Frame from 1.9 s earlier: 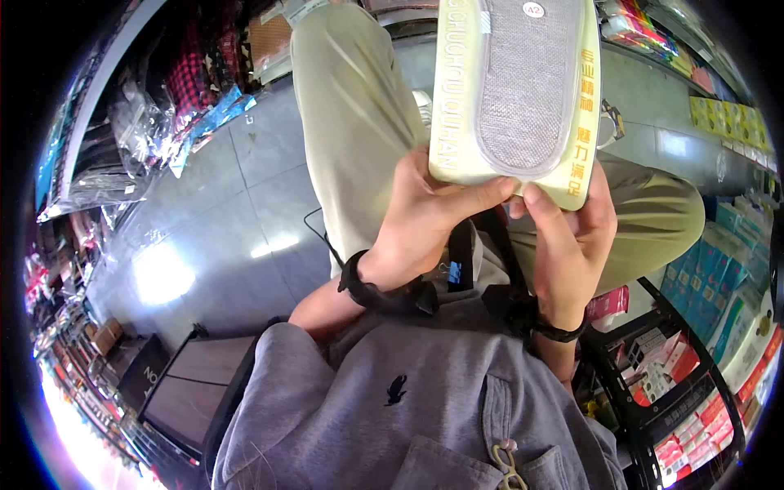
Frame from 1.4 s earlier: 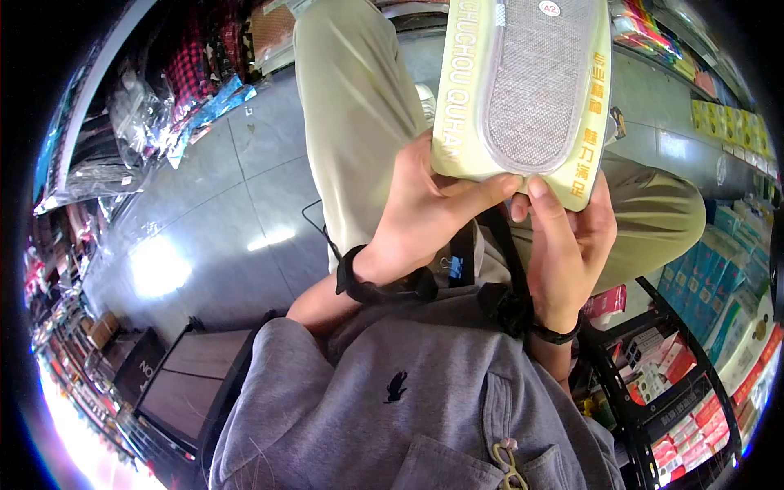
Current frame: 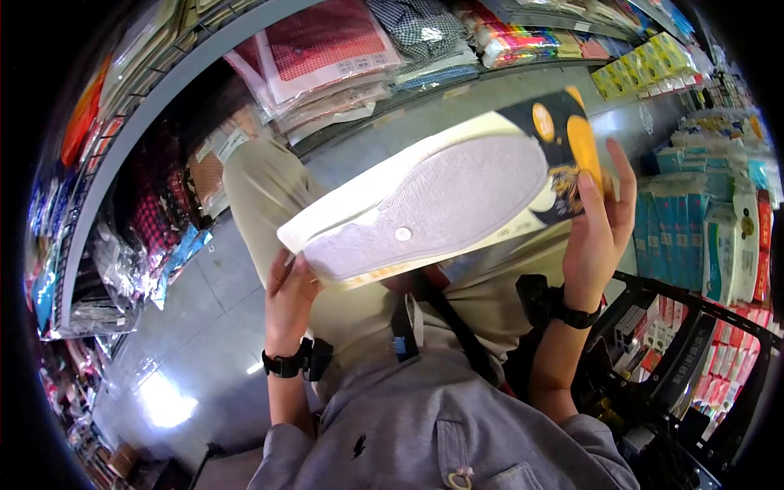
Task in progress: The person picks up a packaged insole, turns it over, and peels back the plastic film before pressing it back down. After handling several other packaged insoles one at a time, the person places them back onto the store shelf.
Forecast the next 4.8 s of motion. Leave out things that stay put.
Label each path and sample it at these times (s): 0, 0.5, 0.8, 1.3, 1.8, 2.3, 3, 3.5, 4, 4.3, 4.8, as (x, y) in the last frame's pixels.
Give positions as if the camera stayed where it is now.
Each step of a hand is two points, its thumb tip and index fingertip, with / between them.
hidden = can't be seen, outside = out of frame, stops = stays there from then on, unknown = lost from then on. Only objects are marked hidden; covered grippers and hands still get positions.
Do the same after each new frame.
packaged grey insole: (441, 198) (422, 210) (415, 210) (381, 220) (353, 241) (349, 275) (339, 258) (344, 233) (350, 228) (356, 221) (355, 219)
left hand: (300, 259)/(306, 236) (299, 273)/(265, 232) (283, 278)/(253, 245) (254, 272)/(218, 242) (199, 281)/(191, 257) (184, 289)/(198, 269) (185, 274)/(193, 261) (207, 240)/(218, 229) (218, 265)/(223, 232) (226, 274)/(225, 243) (225, 258)/(221, 234)
right hand: (587, 177)/(600, 149) (553, 187)/(581, 155) (532, 193)/(575, 167) (524, 211)/(537, 185) (495, 260)/(493, 217) (474, 301)/(465, 260) (475, 285)/(460, 250) (516, 215)/(479, 208) (525, 173)/(498, 177) (535, 173)/(503, 173) (536, 177)/(499, 182)

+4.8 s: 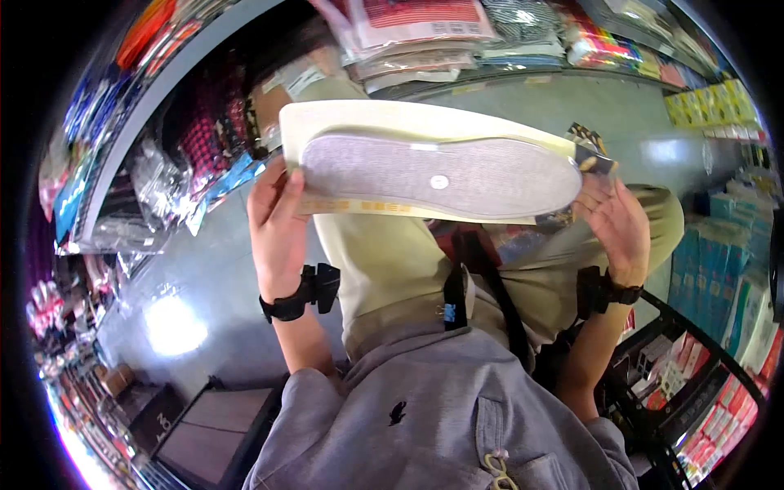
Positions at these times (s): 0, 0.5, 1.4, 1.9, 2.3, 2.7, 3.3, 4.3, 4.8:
packaged grey insole: (451, 169) (480, 154) (507, 115) (521, 62) outside hidden hidden hidden hidden
packaged grey insole: (590, 138) (590, 138) (590, 138) (590, 138) (590, 138) (590, 138) (590, 138) (590, 138) (596, 158)
left hand: (293, 180)/(293, 156) (329, 166)/(323, 144) (401, 199)/(394, 186) (411, 224)/(413, 211) (359, 171)/(359, 156) outside unknown
right hand: (622, 178)/(588, 173) (598, 167)/(610, 155) (541, 173)/(533, 176) (597, 139)/(600, 109) (481, 174)/(513, 76) outside unknown

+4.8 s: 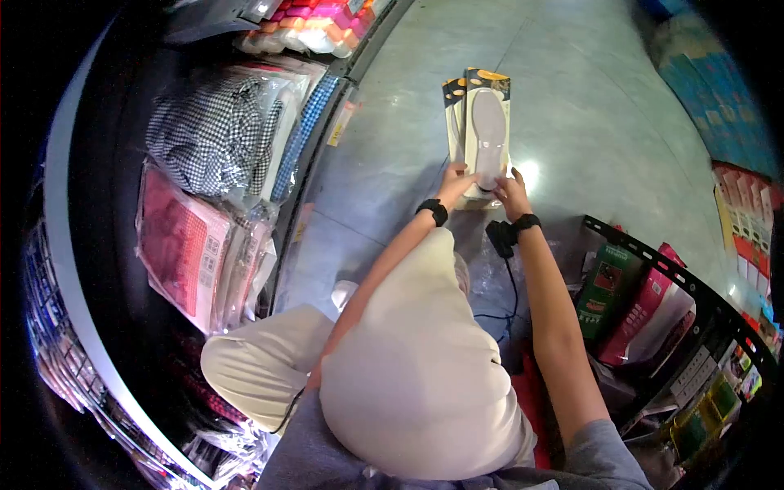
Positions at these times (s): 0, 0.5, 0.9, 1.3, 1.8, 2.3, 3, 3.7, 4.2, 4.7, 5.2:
packaged grey insole: (488, 132) (462, 93) hidden hidden outside outside outside outside outside (290, 489) (288, 474)
left hand: (481, 175)/(465, 164) (441, 157)/(425, 115) unknown
right hand: (498, 178)/(508, 169) (494, 176)/(502, 145) outside/(725, 441) unknown

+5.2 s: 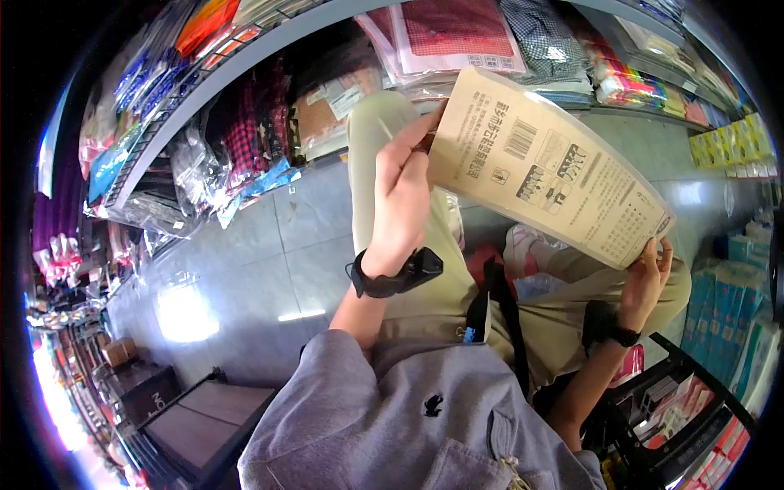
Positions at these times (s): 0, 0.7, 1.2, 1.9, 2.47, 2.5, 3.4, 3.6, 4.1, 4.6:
packaged grey insole: (557, 171) (520, 233) (534, 201) (542, 198) (543, 197) (541, 196) (526, 183) (526, 183) (532, 176) (528, 168)
left hand: (430, 147)/(444, 113) (462, 161)/(481, 140) (415, 150)/(432, 126) (418, 206)/(426, 132) (422, 200)/(433, 162) (422, 194)/(430, 150) (404, 168)/(412, 123) (403, 160)/(409, 114) (415, 151)/(413, 119) (434, 158)/(405, 120)
right hand: (655, 245)/(657, 236) (620, 232)/(624, 221) (623, 232)/(626, 221) (630, 235)/(632, 222) (635, 243)/(639, 228) (635, 242)/(638, 229) (633, 240)/(636, 230) (635, 242)/(639, 237) (646, 244)/(651, 249) (633, 238)/(649, 224)

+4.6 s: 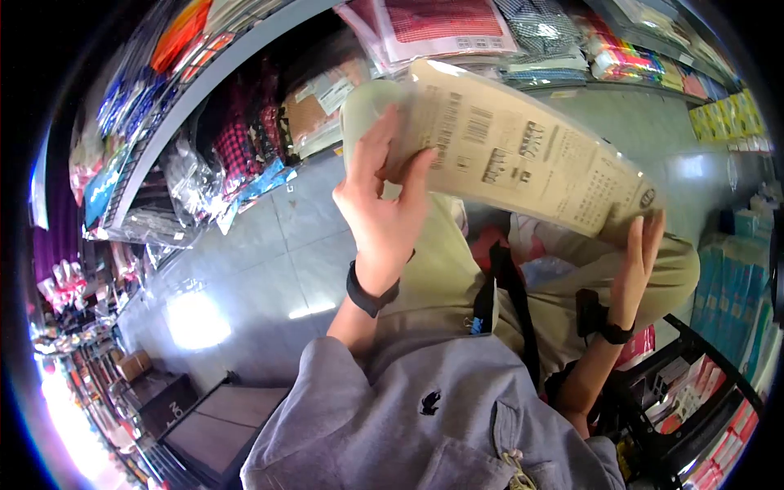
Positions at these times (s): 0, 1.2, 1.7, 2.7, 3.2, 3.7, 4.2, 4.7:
packaged grey insole: (527, 153) (572, 203) (593, 184) (612, 199) (591, 210) (572, 166) (581, 167) (598, 159)
left hand: (425, 150)/(390, 112) (538, 295)/(562, 287) (490, 218)/(491, 167) (437, 206)/(447, 183) (448, 213)/(454, 202) (506, 223)/(514, 214) (535, 247)/(545, 241) (578, 249)/(584, 236)
right hand: (640, 221)/(656, 204) (639, 213)/(631, 191) (637, 212)/(640, 196) (714, 240)/(725, 222) (696, 238)/(708, 225) (608, 219)/(585, 199) (604, 246)/(592, 219) (599, 265)/(613, 240)

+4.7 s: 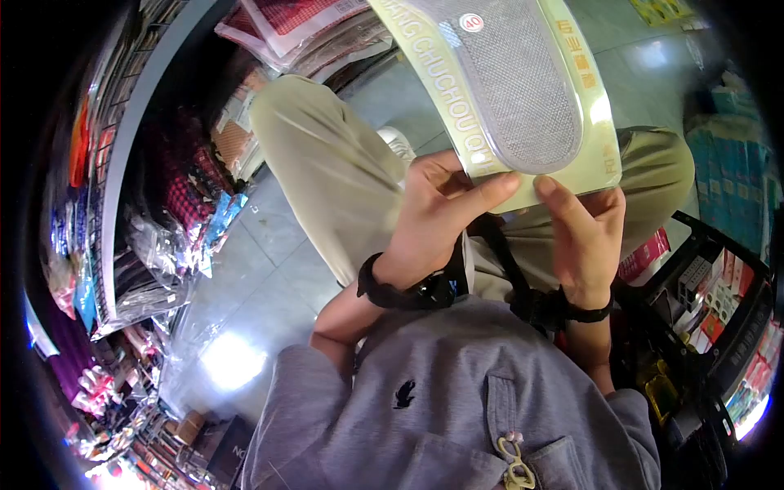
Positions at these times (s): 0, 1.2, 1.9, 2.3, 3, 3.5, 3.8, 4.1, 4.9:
packaged grey insole: (496, 55) (490, 43) (472, 22) outside hidden hidden hidden hidden hidden
left hand: (511, 175)/(517, 156) (470, 184)/(471, 182) (437, 189)/(442, 172) (326, 178)/(326, 149) (136, 69)/(95, 76) unknown
right hand: (549, 186)/(560, 148) (556, 156)/(555, 117) (533, 181)/(534, 156) (449, 132)/(441, 52) unknown

